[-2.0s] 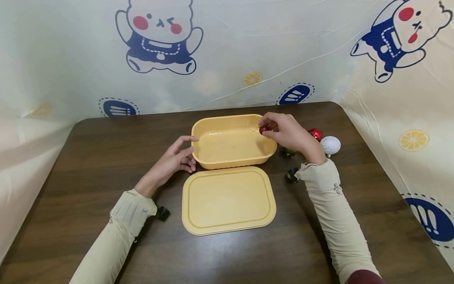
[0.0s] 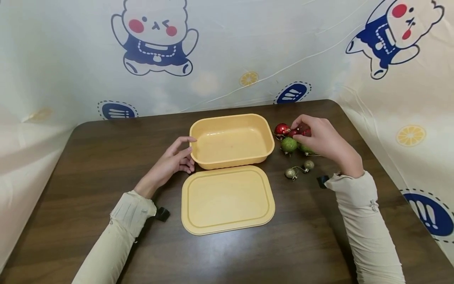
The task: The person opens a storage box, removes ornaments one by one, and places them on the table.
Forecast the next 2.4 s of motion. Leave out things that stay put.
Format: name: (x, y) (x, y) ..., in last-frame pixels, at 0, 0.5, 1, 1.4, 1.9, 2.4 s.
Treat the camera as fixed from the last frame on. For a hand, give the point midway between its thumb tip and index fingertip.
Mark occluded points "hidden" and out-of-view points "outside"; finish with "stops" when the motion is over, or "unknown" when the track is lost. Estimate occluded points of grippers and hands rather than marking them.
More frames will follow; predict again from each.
small dark red ball ornament: (294, 133) (304, 142) (305, 152) (301, 160) (296, 164) (293, 165)
right hand: (288, 133) (298, 142) (299, 152) (293, 158) (289, 162) (287, 155)

